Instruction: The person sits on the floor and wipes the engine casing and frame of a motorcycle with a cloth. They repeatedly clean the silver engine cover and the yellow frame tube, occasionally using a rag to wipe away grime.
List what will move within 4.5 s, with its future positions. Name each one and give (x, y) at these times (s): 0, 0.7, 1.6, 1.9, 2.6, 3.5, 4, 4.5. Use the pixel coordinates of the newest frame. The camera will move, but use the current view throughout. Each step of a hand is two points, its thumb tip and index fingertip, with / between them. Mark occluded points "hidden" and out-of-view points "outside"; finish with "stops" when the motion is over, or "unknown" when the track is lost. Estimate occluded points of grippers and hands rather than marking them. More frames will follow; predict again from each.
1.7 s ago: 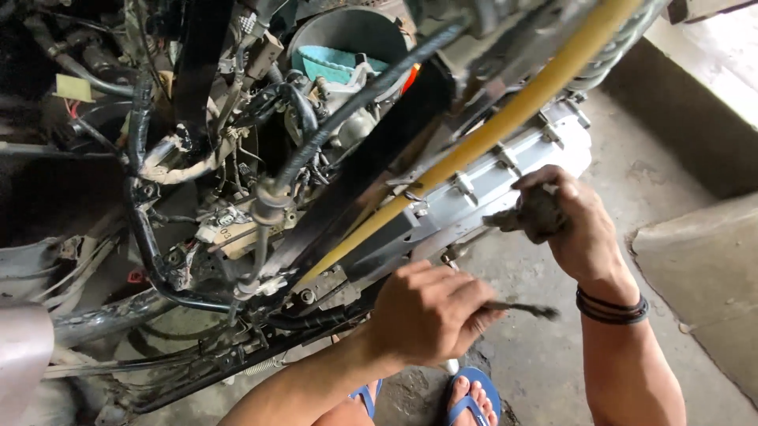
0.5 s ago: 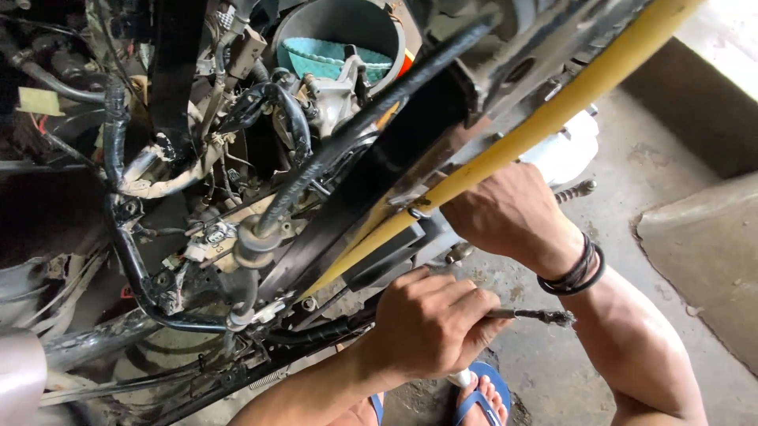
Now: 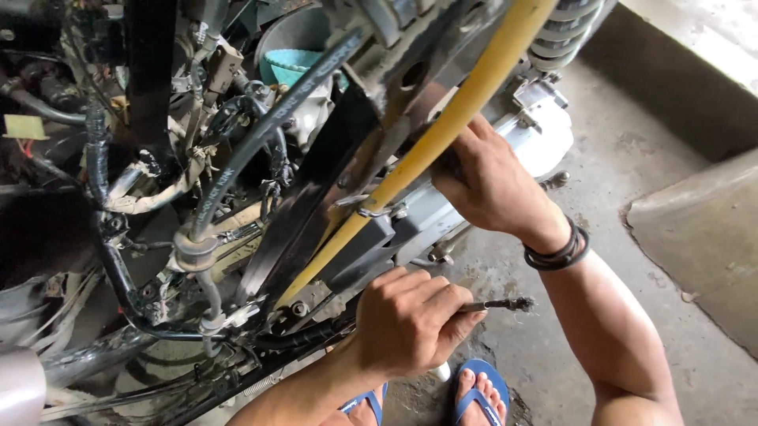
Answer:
dirty grey-brown rag: hidden hidden (416, 201) (419, 191) (408, 208) (458, 168) hidden hidden
left hand: (485, 313)/(464, 306) (485, 315)/(465, 305) (482, 311)/(458, 307) (481, 311)/(458, 307) (484, 314)/(461, 310) (481, 315)/(457, 310) (480, 313)/(457, 312) (472, 326)/(454, 312)
right hand: (434, 174)/(422, 147) (405, 203)/(397, 195) (411, 218)/(412, 181) (396, 187)/(410, 176) (412, 201)/(428, 208) (448, 174)/(434, 157) (400, 167)/(410, 154) (447, 116)/(453, 102)

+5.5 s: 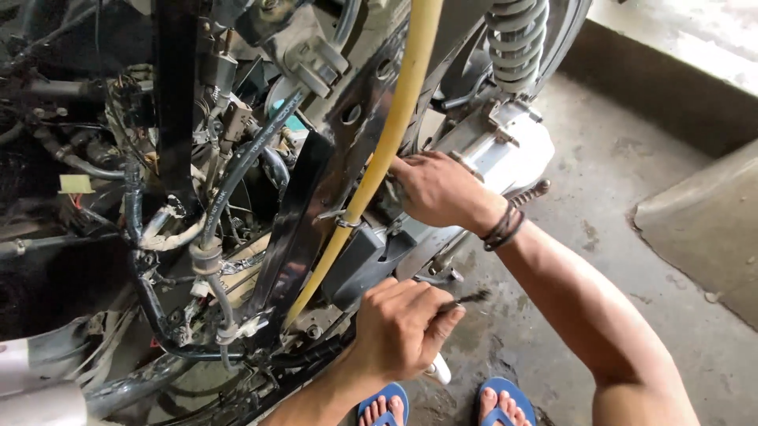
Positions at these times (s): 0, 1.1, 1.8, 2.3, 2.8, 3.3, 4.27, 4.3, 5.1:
dirty grey-brown rag: (394, 193) (404, 177) (494, 168) (568, 187) (634, 162) (626, 229) (512, 151) stops
right hand: (394, 189)/(392, 182) (406, 180)/(428, 192) (512, 135)/(499, 122) (587, 149)/(578, 155) (650, 164)/(663, 130) (649, 232)/(648, 189) (503, 139)/(522, 125) (502, 138)/(524, 125) (502, 150)/(520, 131)

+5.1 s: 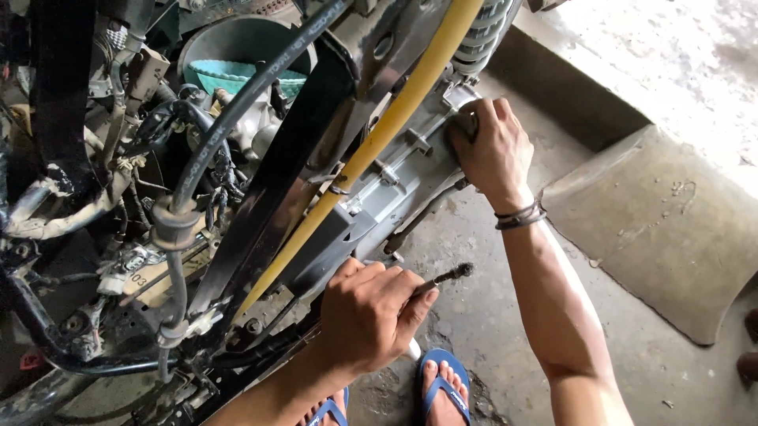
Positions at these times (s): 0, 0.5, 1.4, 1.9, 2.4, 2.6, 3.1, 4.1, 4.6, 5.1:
dirty grey-brown rag: (465, 125) (467, 128) (457, 127) (462, 118) (446, 157) (468, 142) (440, 168) (378, 178) (394, 194) outside
small dark cleaning brush: (441, 278) (434, 279) (430, 282) (430, 281) (434, 280) (435, 279) (435, 279) (422, 278) (423, 277) (385, 298)
left hand: (436, 293)/(416, 296) (430, 294)/(409, 300) (424, 299)/(406, 305) (423, 299)/(408, 301) (425, 296)/(405, 301) (426, 294)/(405, 300) (432, 292)/(406, 300) (423, 301)/(404, 307) (424, 302)/(405, 308) (392, 334)/(387, 341)
right hand: (453, 127)/(470, 109) (467, 120)/(477, 112) (457, 110)/(465, 96) (456, 119)/(470, 116) (450, 157)/(452, 152) (470, 147)/(472, 142) (428, 165)/(438, 155) (378, 197)/(366, 177) (398, 221)/(389, 202) outside

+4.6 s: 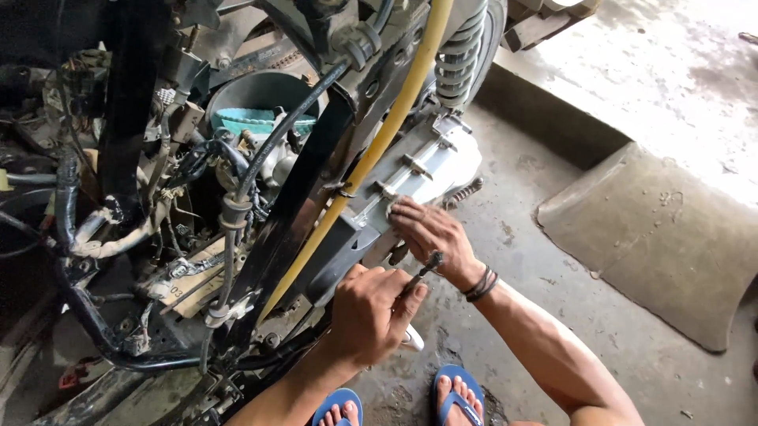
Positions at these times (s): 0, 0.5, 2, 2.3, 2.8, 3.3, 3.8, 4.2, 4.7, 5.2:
dirty grey-brown rag: (394, 209) (508, 26) (436, 65) (444, 71) (426, 98) (448, 52) (448, 61) (440, 70) (462, 42) (469, 27)
small dark cleaning brush: (420, 273) (386, 278) (315, 296) (329, 301) (341, 299) (334, 297) (345, 308) (352, 312) (344, 320) (348, 320)
left hand: (421, 292)/(407, 304) (391, 302)/(390, 316) (332, 311)/(357, 320) (343, 319)/(366, 327) (360, 316)/(381, 328) (352, 313)/(374, 326) (361, 322)/(381, 334) (368, 334)/(384, 341) (358, 334)/(380, 344) (362, 344)/(381, 349)
right hand: (399, 233)/(391, 217) (544, 24)/outside (419, 101)/(426, 102) (426, 116)/(419, 96) (399, 128)/(392, 137) (428, 62)/(439, 24) (457, 53)/(450, 13) (429, 64)/(432, 39) outside outside

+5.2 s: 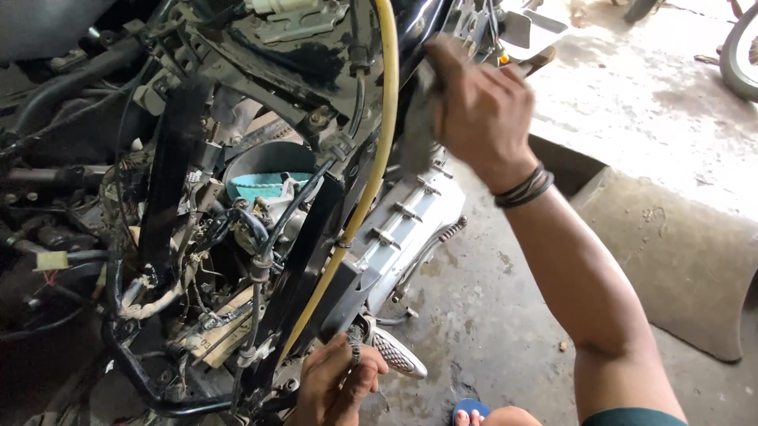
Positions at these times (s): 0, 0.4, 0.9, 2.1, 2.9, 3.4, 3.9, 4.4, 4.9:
dirty grey-brown rag: (420, 118) (398, 148) (426, 119) (456, 186) (415, 162) (371, 194) (362, 232) (370, 214) (363, 219)
small dark cleaning brush: (354, 348) (360, 349) (344, 360) (376, 333) (375, 337) (385, 327) (390, 329) (389, 329) (398, 327)
left hand: (365, 365)/(384, 372) (370, 363)/(389, 376) (359, 367)/(377, 380) (389, 349)/(398, 367) (382, 355)/(393, 369) (391, 345)/(397, 361) (396, 348)/(404, 363) (396, 349)/(402, 367) (404, 343)/(410, 361)
right hand: (421, 76)/(429, 48) (410, 137)/(398, 109) (447, 75)/(450, 37) (453, 182)/(455, 173) (437, 139)/(443, 135) (359, 223)/(351, 212) (361, 207)/(361, 188) (367, 198)/(362, 190) (369, 203)/(358, 191)

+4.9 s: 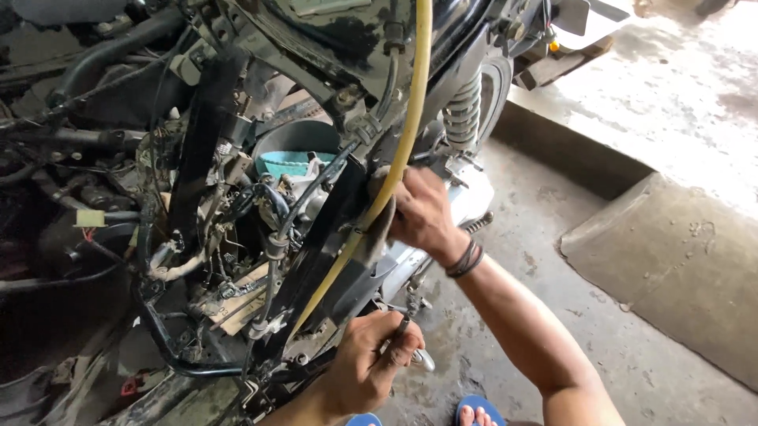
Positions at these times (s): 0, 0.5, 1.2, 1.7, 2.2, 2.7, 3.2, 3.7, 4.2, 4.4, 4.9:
dirty grey-brown rag: (383, 207) (383, 205) (365, 230) (357, 252) (430, 246) (378, 257) (379, 241) (540, 223) (380, 226) (371, 242) (403, 182)
small dark cleaning brush: (406, 321) (389, 311) (355, 327) (351, 330) (350, 325) (350, 327) (352, 333) (357, 330) (356, 325) (350, 321) (346, 327)
left hand: (411, 338)/(416, 356) (399, 331)/(408, 351) (360, 352)/(380, 367) (357, 358)/(376, 367) (355, 351)/(371, 364) (352, 351)/(373, 359) (352, 357)/(375, 366) (360, 350)/(380, 364) (360, 347)/(380, 359) (355, 345)/(374, 358) (352, 352)/(371, 364)
right hand: (390, 192)/(380, 179) (383, 204)/(372, 187) (357, 241)/(357, 233) (347, 275)/(347, 239) (446, 259)/(440, 238) (350, 244)/(358, 236) (366, 225)/(369, 228) (529, 207)/(557, 184) (388, 214)/(397, 203) (367, 228)/(370, 221) (403, 152)/(410, 151)

